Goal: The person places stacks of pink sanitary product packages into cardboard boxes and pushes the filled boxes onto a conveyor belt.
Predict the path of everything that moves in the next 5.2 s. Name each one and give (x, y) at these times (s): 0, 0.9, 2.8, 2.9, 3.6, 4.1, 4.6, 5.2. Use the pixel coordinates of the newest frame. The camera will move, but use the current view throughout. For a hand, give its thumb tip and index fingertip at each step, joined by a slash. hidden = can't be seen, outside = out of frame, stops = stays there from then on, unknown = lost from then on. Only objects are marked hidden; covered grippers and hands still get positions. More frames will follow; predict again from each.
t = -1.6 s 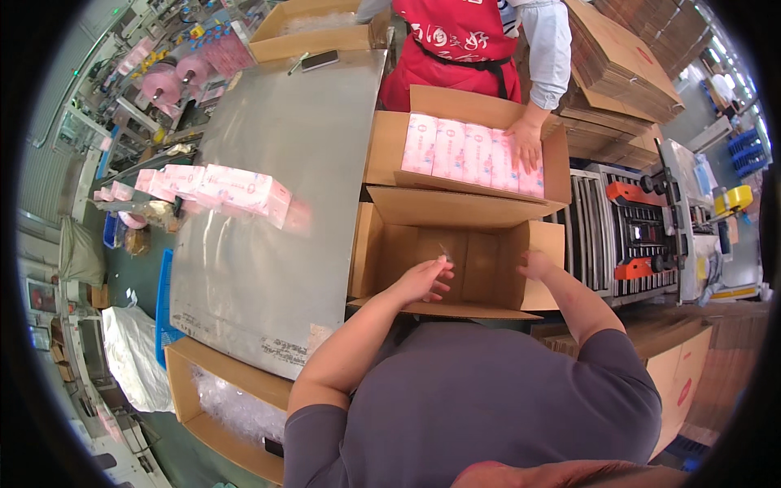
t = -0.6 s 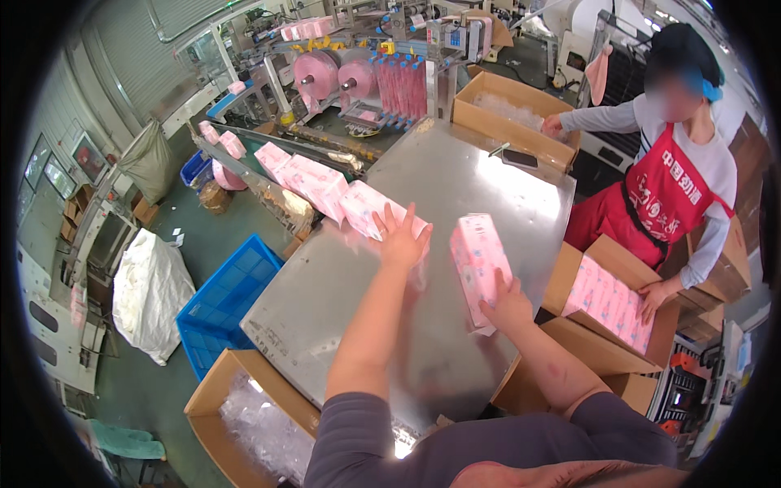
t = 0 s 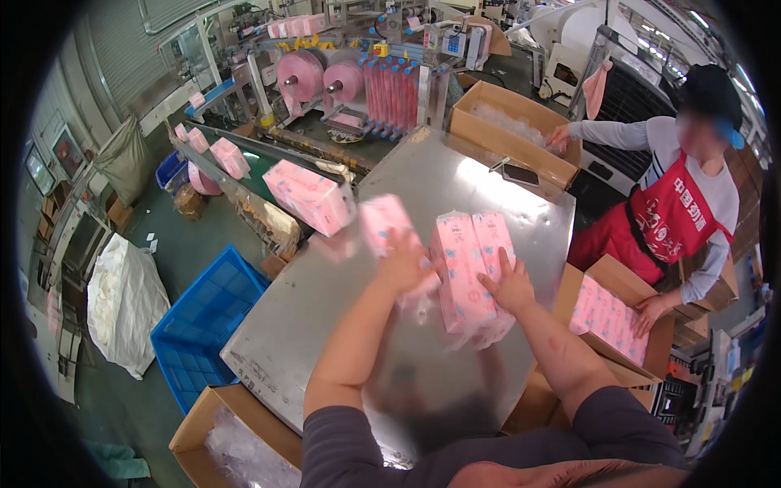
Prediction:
pink package: (497, 266) (522, 339) (696, 411) (648, 418) (589, 416) hidden hidden hidden
pink package: (461, 274) (496, 362) (678, 412) (635, 415) (577, 410) hidden hidden hidden
pink package: (397, 244) (454, 377) (642, 416) (608, 413) (556, 405) hidden hidden hidden
pink package: (309, 196) (448, 402) (706, 389) (676, 391) (580, 396) hidden hidden hidden
pink package: (229, 157) (229, 157) (702, 389) (672, 387) (567, 391) hidden hidden hidden
pink package: hidden (379, 242) (379, 242) (379, 242) (379, 242) (429, 273) (497, 303) (501, 295)
pink package: hidden hidden (359, 206) (359, 206) (359, 206) (359, 206) (415, 267) (471, 299)
pink package: hidden hidden hidden hidden hidden (325, 209) (325, 209) (405, 263)
left hand: (435, 257)/(420, 243) (447, 406)/(431, 380) (526, 374)/(531, 391) (540, 366)/(529, 376) (520, 434)/(525, 410) (474, 293)/(459, 269) (451, 287)/(436, 265) (440, 301)/(426, 278)
right hand: (478, 279)/(504, 249) (508, 367)/(521, 327) (682, 382)/(663, 383) (650, 391)/(635, 392) (546, 452)/(541, 435) (534, 385)/(532, 367) (489, 322)/(504, 285) (473, 308)/(482, 274)

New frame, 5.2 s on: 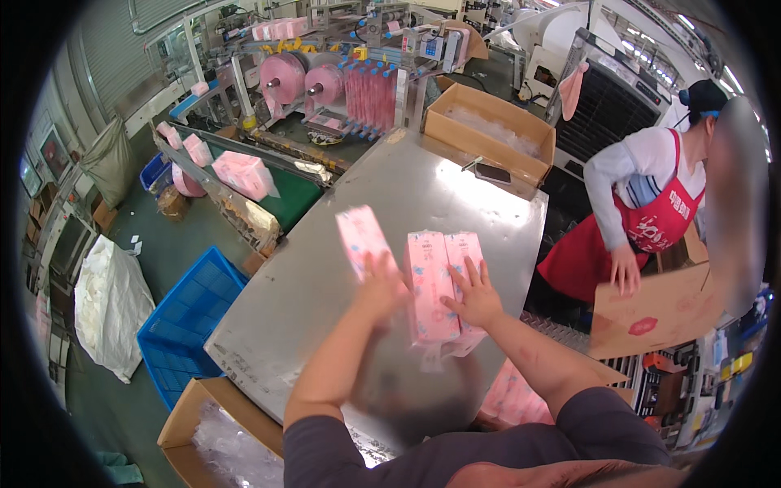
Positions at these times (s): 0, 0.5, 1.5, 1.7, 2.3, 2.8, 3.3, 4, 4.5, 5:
cardboard box: (555, 384) (555, 384) (555, 384) (555, 384) (555, 384) (555, 384) (555, 384) (577, 413) stops
pink package: (467, 287) (499, 335) (498, 335) (497, 334) (497, 337) (590, 358) (582, 416) (595, 425) hidden hidden
pink package: (431, 287) (463, 352) (466, 349) (463, 347) (462, 345) (560, 370) (572, 409) (587, 420) (587, 420) hidden
pink package: (370, 254) (424, 360) (420, 354) (420, 354) (414, 354) (493, 374) (541, 402) (562, 415) (562, 415) hidden
pink package: (244, 174) (244, 174) (374, 355) (378, 354) (372, 354) (458, 369) (535, 393) (571, 409) (571, 409) hidden
pink package: (198, 150) (198, 150) (198, 150) (319, 224) (342, 353) (433, 369) (505, 386) (523, 398) hidden hidden
left hand: (411, 295)/(397, 273) (431, 329)/(416, 290) (389, 316)/(366, 280) (377, 230)/(358, 214) (319, 360)/(324, 347) (378, 338)/(399, 335) (514, 375)/(500, 362) (507, 401)/(504, 370) (537, 455)/(545, 427) (527, 393)/(513, 367)
right hand: (442, 300)/(451, 268) (469, 368)/(472, 334) (467, 372)/(468, 338) (469, 371)/(471, 339) (503, 325)/(488, 323) (589, 338)/(568, 336) (584, 406)/(580, 406) (574, 444)/(579, 423) (584, 422)/(589, 410) (574, 427)/(593, 413)

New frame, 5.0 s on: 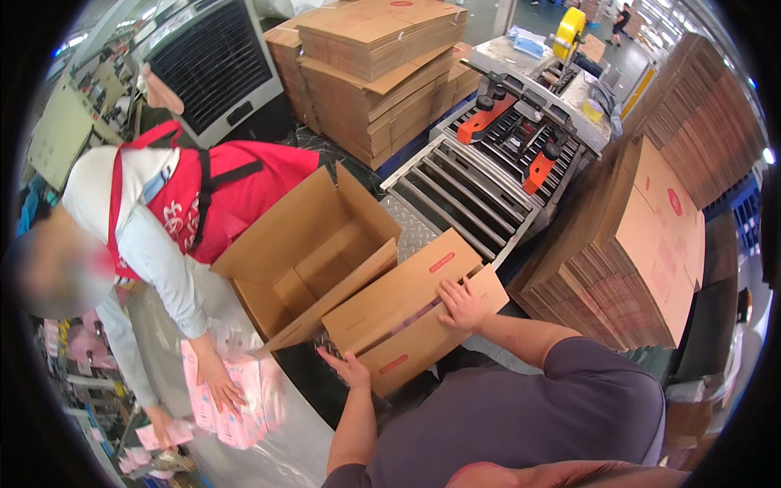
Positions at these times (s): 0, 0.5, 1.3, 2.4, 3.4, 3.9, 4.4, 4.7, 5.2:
cardboard box: (412, 311) (468, 221) (513, 138) (635, 182) hidden hidden hidden hidden hidden
cardboard box: (661, 238) (661, 238) (661, 238) (691, 249) (432, 352) (427, 305) (441, 307) (414, 332) (424, 302)
left hand: (357, 348)/(323, 347) (414, 280)/(401, 285) (446, 287)/(443, 297) (387, 352)/(368, 336) (402, 412)/(382, 411) (458, 350)/(445, 339) (433, 338)/(405, 322) (372, 368)/(332, 373) (322, 370)/(353, 350)
right hand: (438, 312)/(438, 283) (459, 254)/(446, 237) (505, 163)/(507, 148) (669, 266)/(675, 270) (478, 263)/(467, 244) (472, 265)/(447, 265) (428, 253)/(408, 236) (450, 257)/(431, 242) (505, 238)/(488, 237)

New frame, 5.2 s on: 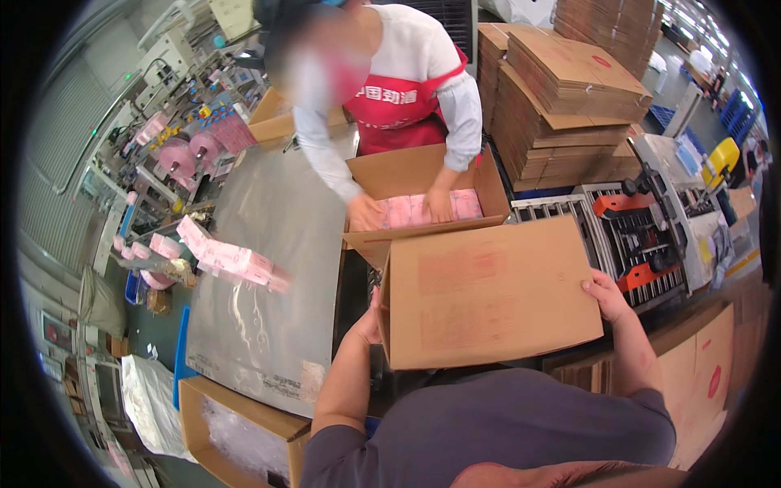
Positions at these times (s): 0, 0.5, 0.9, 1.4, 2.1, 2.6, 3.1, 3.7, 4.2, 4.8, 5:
cardboard box: (488, 293) (481, 298) (465, 297) (439, 287) (440, 272) (440, 274) (424, 282) (426, 281) (437, 284) (429, 291) (425, 292)
small clear plastic packet: hidden hidden hidden hidden hidden hidden hidden (277, 436) (270, 354) hidden hidden
left hand: (375, 284)/(406, 294) (412, 300)/(407, 288) (376, 302)/(368, 286) (354, 313)/(360, 323) (255, 413)/(250, 415) (277, 437)/(277, 437) (265, 449)/(269, 449) (267, 433)/(272, 429) (267, 358)/(273, 352) (375, 328)/(369, 331) (375, 332)/(371, 333)
right hand: (579, 287)/(567, 279) (431, 319)/(433, 302) (583, 276)/(583, 287) (544, 278)/(557, 271) (522, 299)/(528, 291) (509, 289)/(514, 282) (421, 232)/(425, 225) (451, 242)/(455, 237) (519, 297)/(524, 294) (507, 317)/(517, 320) (509, 315)/(513, 318)

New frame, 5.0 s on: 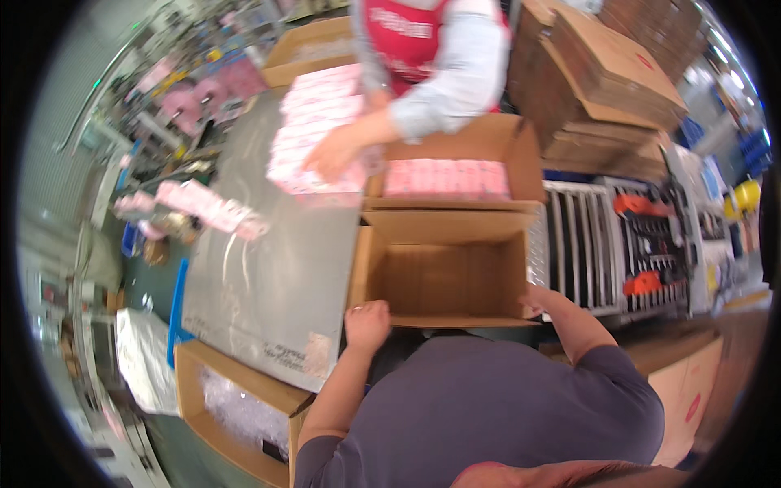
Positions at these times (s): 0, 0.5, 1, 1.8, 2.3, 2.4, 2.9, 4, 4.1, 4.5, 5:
pink package: (220, 212) (220, 212) (280, 224) (278, 208) (282, 202) (286, 203) (286, 201) (294, 214) (295, 213) (324, 222) (356, 208)
pink package: hidden (160, 195) (160, 195) (200, 226) (206, 219) (205, 219) (227, 220) (247, 235) (249, 235) (263, 235) (310, 226)
pink package: hidden (111, 207) (111, 207) (111, 207) (204, 232) (215, 237) (276, 266) (276, 266) (276, 266) (276, 267) (290, 259)
pink package: hidden hidden (152, 197) (152, 197) (152, 197) (152, 197) (199, 209) (254, 284) (254, 284) (250, 283) (255, 270)
pink package: hidden hidden hidden (104, 204) (104, 204) (104, 204) (104, 204) (196, 205) (195, 207) (214, 290) (214, 266)
left hand: (387, 308)/(383, 309) (285, 240)/(268, 226) (293, 225)/(285, 208) (246, 189)/(234, 179) (276, 271)/(266, 248) (279, 276)/(270, 248) (232, 207)/(230, 206) (226, 193)/(220, 192) (225, 204)/(221, 202) (224, 310)/(224, 298) (226, 269)/(244, 260)
right hand: (520, 301)/(523, 305) (458, 279)/(465, 266) (304, 254)/(299, 224) (287, 242)/(291, 207) (291, 235)/(294, 203) (298, 236)/(301, 204) (295, 232)/(298, 203) (309, 256)/(303, 231) (312, 252)/(305, 227) (333, 210)/(338, 207) (366, 181)/(347, 194)

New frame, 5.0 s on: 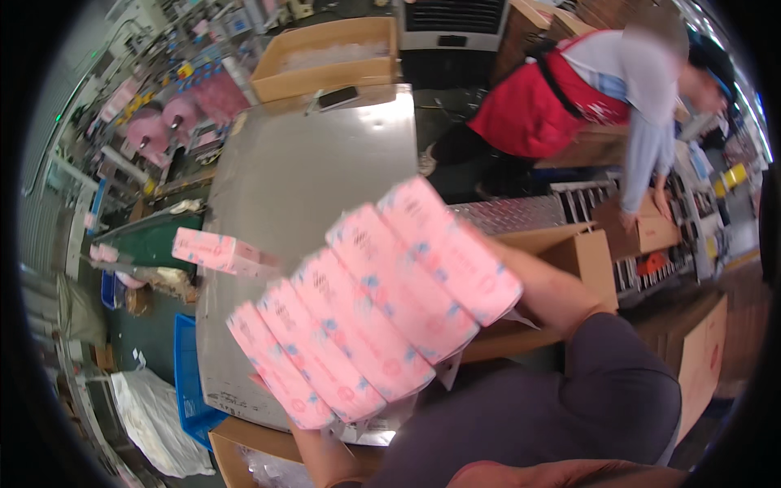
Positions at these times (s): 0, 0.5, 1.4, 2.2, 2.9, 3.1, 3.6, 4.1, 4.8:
pink package: (451, 250) (610, 284) (548, 292) hidden hidden hidden hidden hidden hidden
pink package: (403, 283) (575, 289) (522, 293) hidden hidden hidden hidden hidden hidden
pink package: (362, 323) (534, 298) (496, 296) hidden hidden hidden hidden hidden hidden
pink package: (321, 348) (499, 303) (479, 297) hidden hidden hidden hidden hidden hidden
pink package: (279, 366) (471, 306) (455, 299) hidden hidden hidden hidden hidden hidden
pink package: (217, 251) (217, 251) (217, 251) (217, 251) (354, 282) (358, 274) (359, 261) (368, 275) (369, 272)
pink package: hidden hidden (149, 259) (149, 259) (188, 282) (233, 293) (285, 326) (293, 332) (301, 323)
pink package: hidden hidden hidden (65, 346) (65, 346) (65, 346) (175, 282) (286, 345) (321, 323)
pink package: hidden hidden hidden hidden (79, 303) (79, 303) (79, 303) (79, 303) (249, 334)
left hand: (266, 348)/(281, 329) (435, 275)/(439, 278) (448, 285)/(436, 262) (334, 270)/(313, 259) (249, 242)/(232, 239) (332, 286)/(313, 271) (257, 247)/(245, 250) (326, 310)/(291, 286) (321, 355)/(306, 342)
right hand: (456, 217)/(425, 234) (586, 249)/(579, 254) (525, 319)/(514, 298) (380, 277)/(368, 260) (360, 290)/(342, 254) (355, 281)/(342, 246) (348, 279)/(335, 251) (358, 298)/(345, 266) (357, 296)/(342, 264)

